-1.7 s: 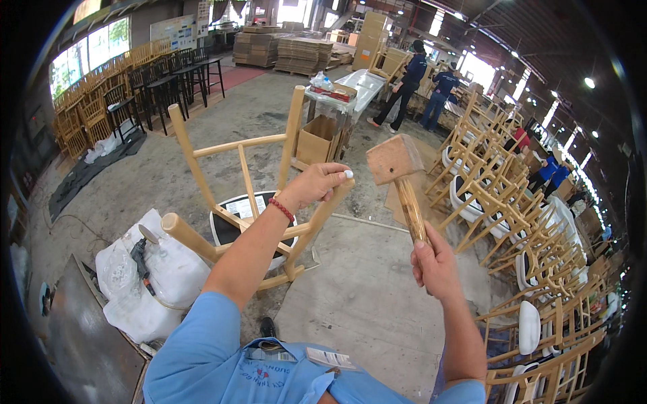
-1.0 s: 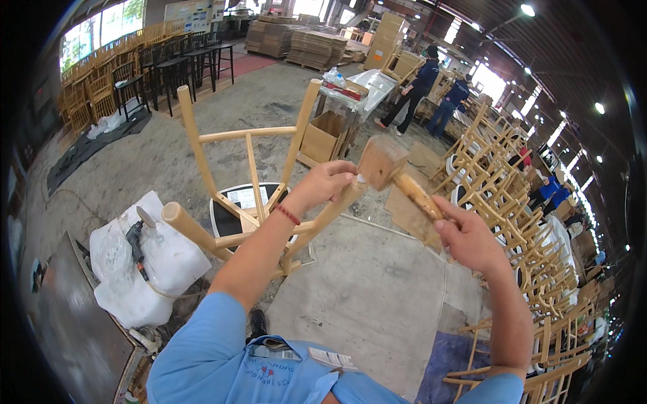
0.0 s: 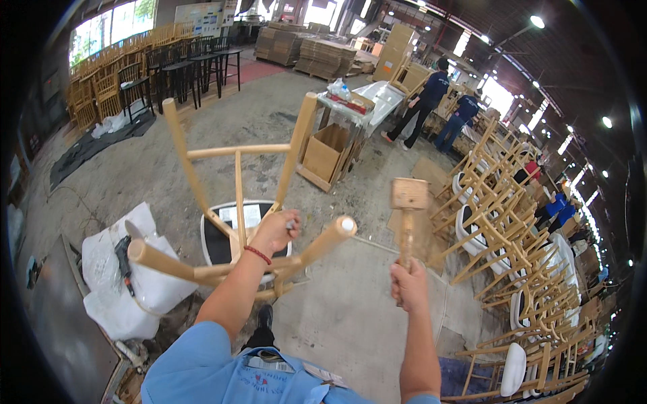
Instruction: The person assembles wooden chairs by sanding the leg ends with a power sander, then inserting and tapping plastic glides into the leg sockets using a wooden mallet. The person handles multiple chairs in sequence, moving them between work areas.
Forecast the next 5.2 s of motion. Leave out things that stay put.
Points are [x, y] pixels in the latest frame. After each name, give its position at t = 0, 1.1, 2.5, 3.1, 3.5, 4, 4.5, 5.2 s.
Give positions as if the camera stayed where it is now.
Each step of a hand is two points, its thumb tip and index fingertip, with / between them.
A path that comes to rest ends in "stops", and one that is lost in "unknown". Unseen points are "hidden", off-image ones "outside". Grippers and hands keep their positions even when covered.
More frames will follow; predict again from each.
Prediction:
wooden mallet: [408, 220] [346, 122] [343, 82] [371, 89] [394, 97] [411, 37] [185, 24] [176, 58]
white plastic glide: [291, 224] [327, 142] [318, 95] stops
white plastic glide: hidden hidden hidden hidden hidden hidden [174, 59] [164, 92]
left hand: [296, 213]/[299, 212] [328, 145]/[328, 144] [318, 96]/[321, 98] [313, 105]/[318, 108] [281, 137]/[285, 140] [232, 195]/[239, 203] [169, 53]/[182, 47] [163, 92]/[168, 91]
right hand: [394, 266]/[397, 266] [337, 146]/[340, 150] [358, 100]/[356, 95] [373, 97]/[376, 93] [399, 125]/[395, 127] [398, 77]/[396, 82] [170, 67]/[186, 60] [172, 87]/[178, 97]

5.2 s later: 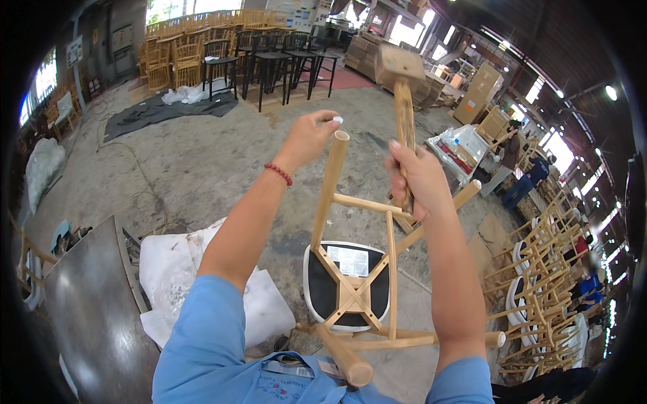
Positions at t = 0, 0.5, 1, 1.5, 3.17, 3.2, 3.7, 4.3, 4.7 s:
wooden mallet: [403, 101] [399, 147] [386, 135] [383, 118] [495, 222] [506, 247] [484, 368] outside outside
white plastic glide: [338, 120] [346, 129] [343, 128] [344, 129] [339, 138] stops
white plastic glide: hidden hidden hidden hidden hidden hidden [393, 332] [367, 370] [367, 374]
left hand: [341, 121]/[338, 118] [346, 131]/[351, 133] [345, 128]/[349, 129] [344, 130]/[348, 129] [377, 202]/[387, 216] [376, 211]/[387, 224] [371, 321]/[379, 312] [368, 360]/[376, 344] [371, 364]/[377, 349]
right hand: [393, 144]/[393, 160] [405, 187]/[404, 201] [403, 175]/[401, 167] [410, 153]/[409, 137] [408, 227]/[419, 204] [409, 238]/[422, 214] [420, 346]/[446, 315] outside outside/[444, 403]

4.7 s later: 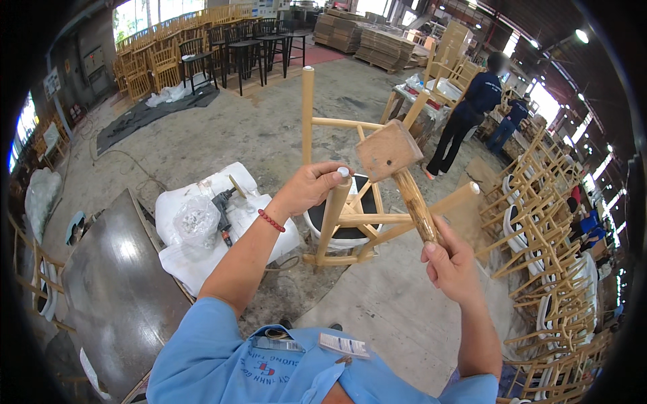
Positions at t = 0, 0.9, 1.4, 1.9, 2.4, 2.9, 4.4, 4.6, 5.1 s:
wooden mallet: [404, 182] [460, 96] [450, 231] [317, 289] [250, 227] [240, 227] stops
wooden chair with white seat: [347, 207] [347, 207] [347, 207] [347, 207] [347, 207] [347, 207] [454, 219] [469, 227] [474, 213]
left hand: [346, 172]/[353, 174] [346, 194]/[346, 173] [342, 211]/[335, 191] [194, 203]/[201, 208] [220, 270]/[220, 268] [362, 267]/[356, 256] [478, 145]/[476, 146] [473, 150]/[472, 152] [476, 200]/[477, 204]
right hand: [428, 244]/[428, 215] [498, 198]/[499, 168] [461, 286]/[462, 271] [336, 321]/[340, 322] [256, 248]/[260, 243] [395, 325]/[395, 326] [512, 262]/[500, 257] [541, 245]/[534, 238] [491, 203]/[489, 193]

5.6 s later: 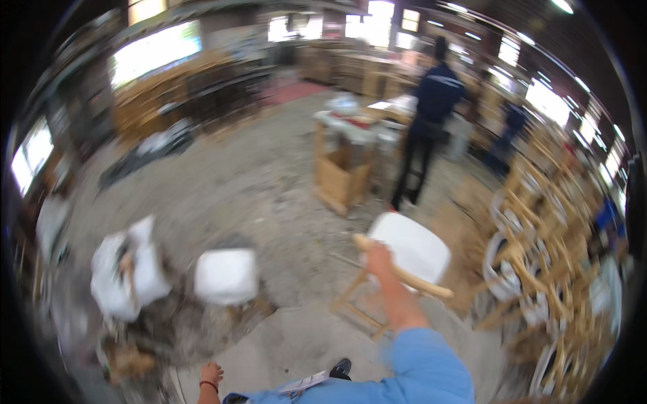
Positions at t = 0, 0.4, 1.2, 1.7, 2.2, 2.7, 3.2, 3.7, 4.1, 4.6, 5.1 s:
left hand: [223, 356]/[229, 358] outside outside outside unknown
right hand: [371, 251]/[375, 244] [266, 359]/[269, 359] [163, 378]/[165, 376] [118, 388]/[120, 388] [108, 391]/[111, 393] [76, 368]/[78, 368] [67, 366]/[70, 367] unknown

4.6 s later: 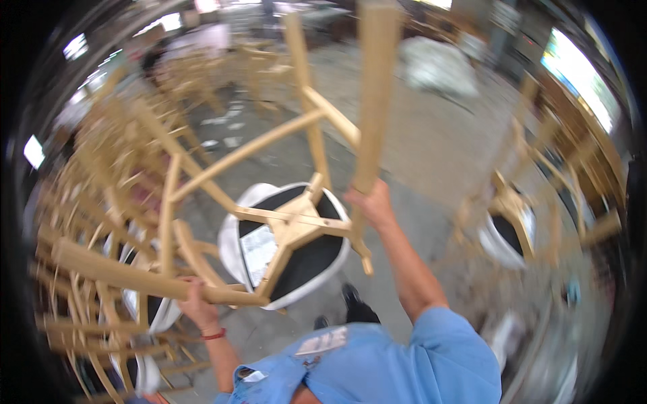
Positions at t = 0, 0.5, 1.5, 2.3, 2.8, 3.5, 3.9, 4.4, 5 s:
wooden chair with white seat: [291, 234] [219, 371] hidden hidden hidden hidden hidden hidden hidden
left hand: [198, 275]/[192, 274] [119, 139]/[127, 134] unknown
right hand: [351, 195]/[356, 186] outside unknown

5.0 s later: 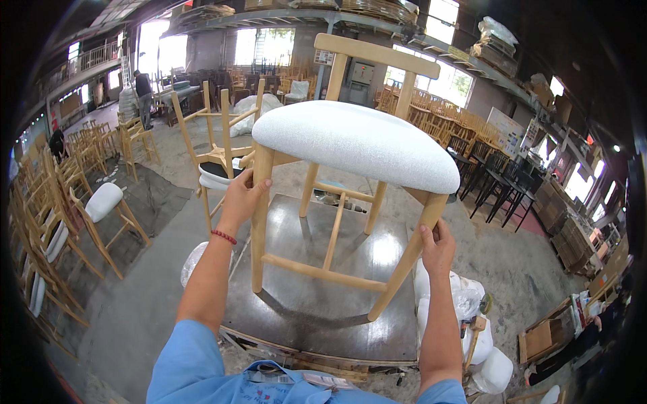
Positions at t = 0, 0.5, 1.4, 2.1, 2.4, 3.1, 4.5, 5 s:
wooden chair with white seat: [352, 162] [352, 168] [348, 168] [363, 179] [388, 163] [383, 155] [364, 171] [357, 169]
left hand: [271, 182]/[262, 173] [271, 185]/[262, 182] [268, 185]/[258, 182] [273, 193]/[268, 190] [296, 171]/[291, 172] [298, 165]/[294, 166] [283, 199]/[276, 198] [265, 191]/[262, 184]
right hand: [423, 227]/[430, 217] [384, 353]/[380, 355] [402, 383]/[397, 382] [356, 310]/[361, 310] [345, 304]/[350, 305] [351, 293]/[355, 294] [371, 304]/[375, 305] [392, 385]/[407, 385]

